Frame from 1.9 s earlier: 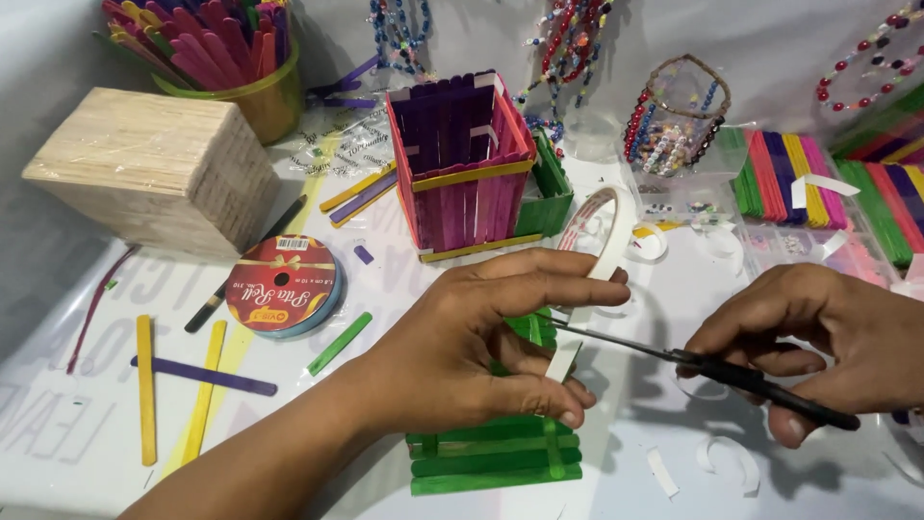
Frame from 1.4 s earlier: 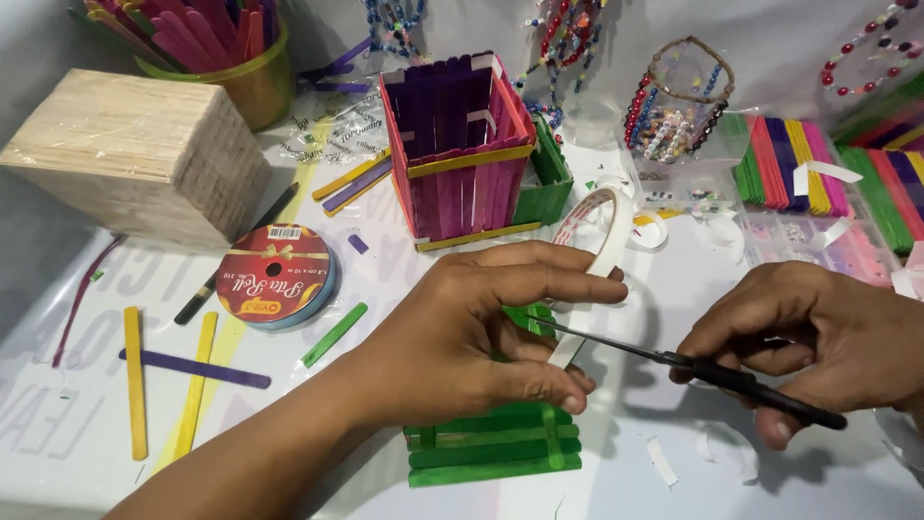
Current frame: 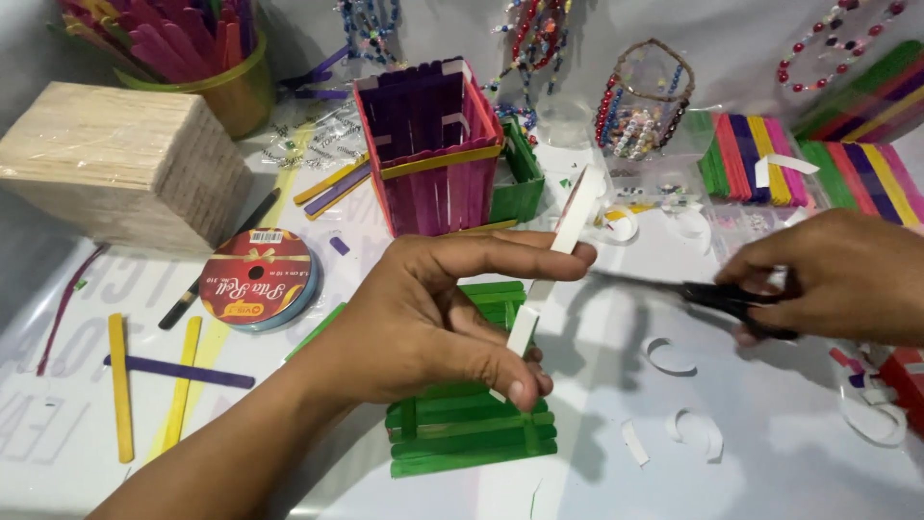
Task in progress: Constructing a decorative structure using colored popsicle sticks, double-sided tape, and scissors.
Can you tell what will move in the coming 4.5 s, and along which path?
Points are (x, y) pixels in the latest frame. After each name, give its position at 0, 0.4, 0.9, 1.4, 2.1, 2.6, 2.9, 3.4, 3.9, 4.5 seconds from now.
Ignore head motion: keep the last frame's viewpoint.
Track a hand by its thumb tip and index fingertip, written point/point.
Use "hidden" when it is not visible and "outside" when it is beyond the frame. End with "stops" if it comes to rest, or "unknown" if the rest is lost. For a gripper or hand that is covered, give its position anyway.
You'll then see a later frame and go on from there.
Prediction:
black scissors with red-lined handles: (700, 295) (704, 285) (636, 259) stops
roll of white double-sided tape: (575, 231) (594, 275) (618, 365) (638, 310) stops
short green popsicle stick: (515, 347) (531, 369) (557, 427) (585, 404) (620, 373) (620, 384) (591, 367) (613, 345) (598, 344) (598, 346)
white strip of tape backing: (517, 342) (534, 363) (560, 425) (495, 279) (620, 373) (616, 384) (591, 365) (613, 345) (598, 344) (598, 346)
left hand: (534, 398)/(572, 276) (538, 419)/(587, 334) (559, 484)/(615, 418) (515, 317)/(521, 182) (588, 386)/(580, 369) (575, 408)/(551, 390) (556, 387)/(520, 386) (573, 374)/(562, 367) (561, 365)/(547, 361) (578, 354)/(572, 360)
right hand: (740, 330)/(719, 291) (755, 314)/(728, 273) (673, 359)/(662, 338) (664, 276)/(660, 218) (587, 389)/(608, 374) (617, 379)/(640, 378) (900, 240)/outside (615, 353)/(633, 347) (601, 347)/(618, 355) (602, 350)/(615, 362)

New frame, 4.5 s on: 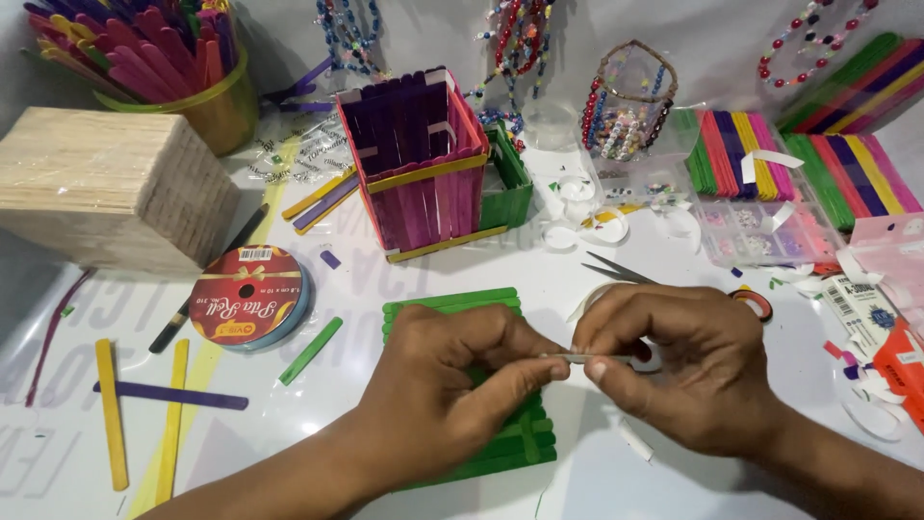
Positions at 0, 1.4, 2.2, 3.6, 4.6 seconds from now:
short green popsicle stick: (580, 357) (581, 329) (566, 347) (569, 369) (565, 373)
white strip of tape backing: (580, 357) (577, 326) (566, 345) (569, 369) (565, 373)
left hand: (560, 366)/(556, 372) (549, 350)/(552, 326) (557, 362)/(557, 386) (569, 378)/(585, 371) (566, 379)/(579, 384)
right hand: (585, 361)/(599, 372) (602, 338)/(605, 342) (577, 352)/(576, 335) (579, 347)/(594, 325) (583, 345)/(593, 340)

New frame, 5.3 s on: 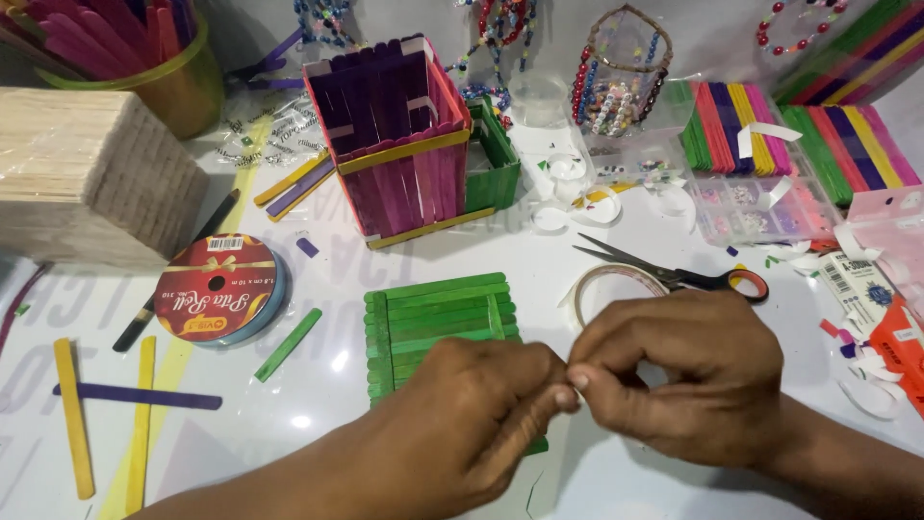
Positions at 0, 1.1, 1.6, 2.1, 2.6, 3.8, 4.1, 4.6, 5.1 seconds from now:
short green popsicle stick: hidden (591, 324) (588, 330) (573, 368) (569, 385) (557, 362) (553, 360) (556, 356) (559, 352)
white strip of tape backing: hidden (585, 324) hidden hidden hidden (561, 361) stops
left hand: (569, 396)/(541, 416) (509, 306)/(540, 328) (552, 355)/(556, 356) (568, 378)/(565, 371) (564, 382)/(562, 378) (557, 362)/(565, 371) (546, 361)/(553, 373) (561, 396)/(580, 409) (549, 358)/(563, 334)
right hand: (569, 367)/(595, 388) (605, 317)/(602, 318) (592, 320)/(586, 339) (596, 362)/(583, 370) (583, 385)/(579, 390) (582, 355)/(574, 357) (557, 355)/(572, 360) (564, 401)/(609, 386) (573, 382)/(583, 326)

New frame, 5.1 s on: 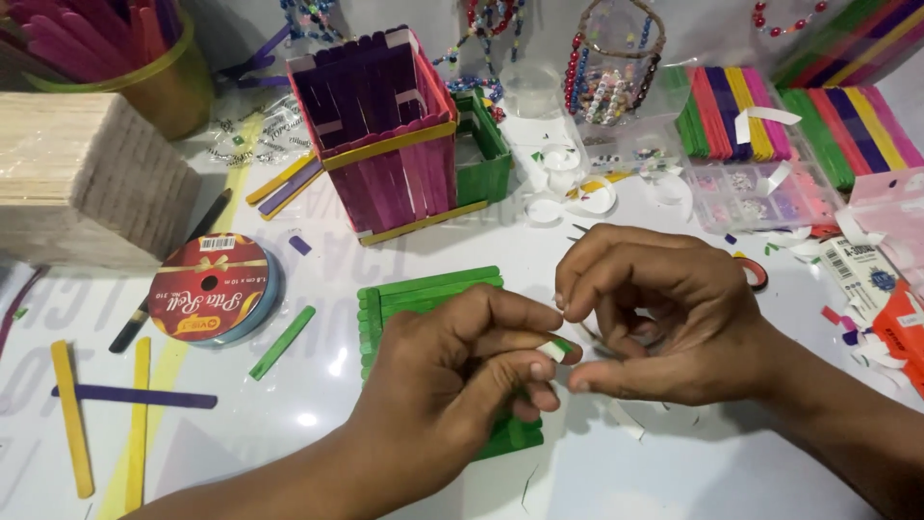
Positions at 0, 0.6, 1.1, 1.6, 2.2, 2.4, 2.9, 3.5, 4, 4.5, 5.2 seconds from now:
short green popsicle stick: (552, 348) (527, 361) (531, 366) (532, 364) (558, 356) (552, 350) (563, 346) (552, 343) (544, 378) (546, 363) (541, 355)
white strip of tape backing: (550, 351) (524, 364) (531, 366) (532, 364) (558, 357) (552, 350) (563, 346) (552, 343) (544, 378) (550, 362) (543, 353)
left hand: (541, 355)/(556, 330) (541, 362)/(542, 363) (547, 372)/(548, 376) (547, 377)/(551, 364) (555, 365)/(550, 356) (550, 362)/(547, 356) (551, 370)/(551, 355) (545, 362)/(548, 359) (551, 380)/(553, 384) (551, 372)/(549, 370) (549, 360)/(557, 351)
right hand: (567, 378)/(576, 321) (551, 340)/(565, 343) (566, 330)/(563, 358) (563, 343)/(565, 359) (576, 340)/(573, 363) (560, 356)/(577, 355) (558, 370)/(575, 353) (573, 331)/(565, 343) (570, 344)/(588, 364) (575, 339)/(569, 359) (570, 342)/(573, 359)

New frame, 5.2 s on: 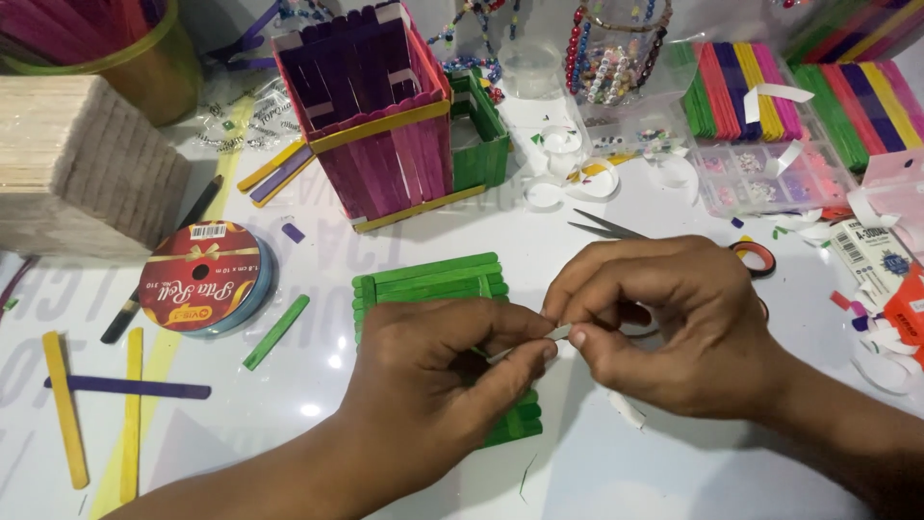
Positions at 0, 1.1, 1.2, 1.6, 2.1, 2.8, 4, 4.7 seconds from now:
short green popsicle stick: (537, 342) (556, 337) (554, 336) (549, 335) (550, 338) (550, 339) (570, 328) (555, 313)
white strip of tape backing: (540, 341) (552, 337) (553, 336) (551, 332) (549, 338) (548, 339) (571, 329) (552, 351)
right hand: (568, 329)/(571, 347) (553, 347)/(581, 353) (554, 345)/(572, 346) (577, 321)/(568, 329) (565, 338)/(579, 346) (574, 318)/(605, 301) (577, 313)/(600, 316) (637, 404)/(624, 376)

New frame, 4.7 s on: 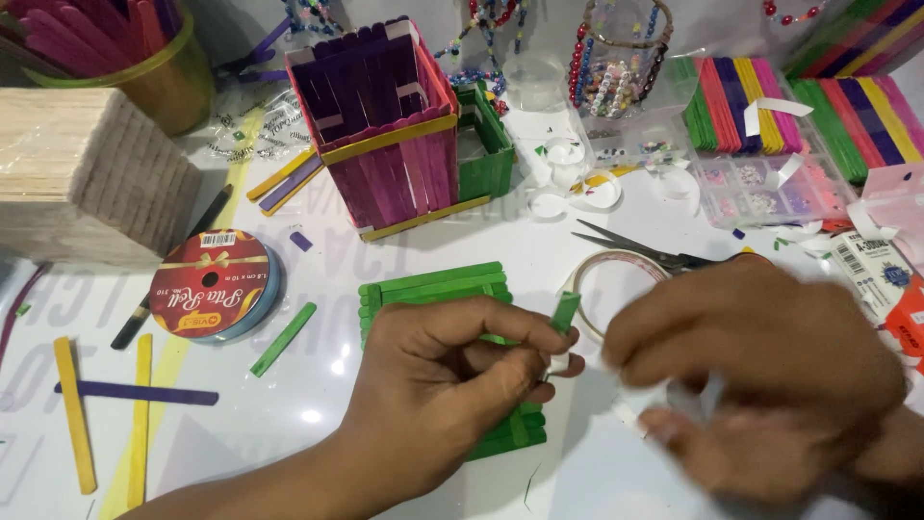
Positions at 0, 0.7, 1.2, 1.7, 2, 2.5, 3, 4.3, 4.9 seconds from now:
short green popsicle stick: (560, 325) (584, 359) (634, 232) (609, 298) (588, 356) (569, 352) (552, 355) (580, 284) (494, 316)
white strip of tape backing: (557, 363) (456, 335) (380, 315) (326, 354) (299, 373) stops
left hand: (541, 355)/(560, 349) (548, 390)/(575, 392) (354, 302)/(385, 310) (445, 377)/(465, 383) (567, 371)/(577, 367) (552, 367)/(496, 361) (546, 365)/(496, 356) (470, 406)/(456, 327) (502, 411)/(469, 318)
right hand: (642, 415)/(628, 388) (602, 342)/(611, 353) (675, 201)/(670, 207) (651, 270)/(635, 290) (622, 425)/(631, 425) (604, 502)/(587, 460) (557, 389)/(563, 304) (592, 329)/(564, 245) (507, 356)/(471, 282)

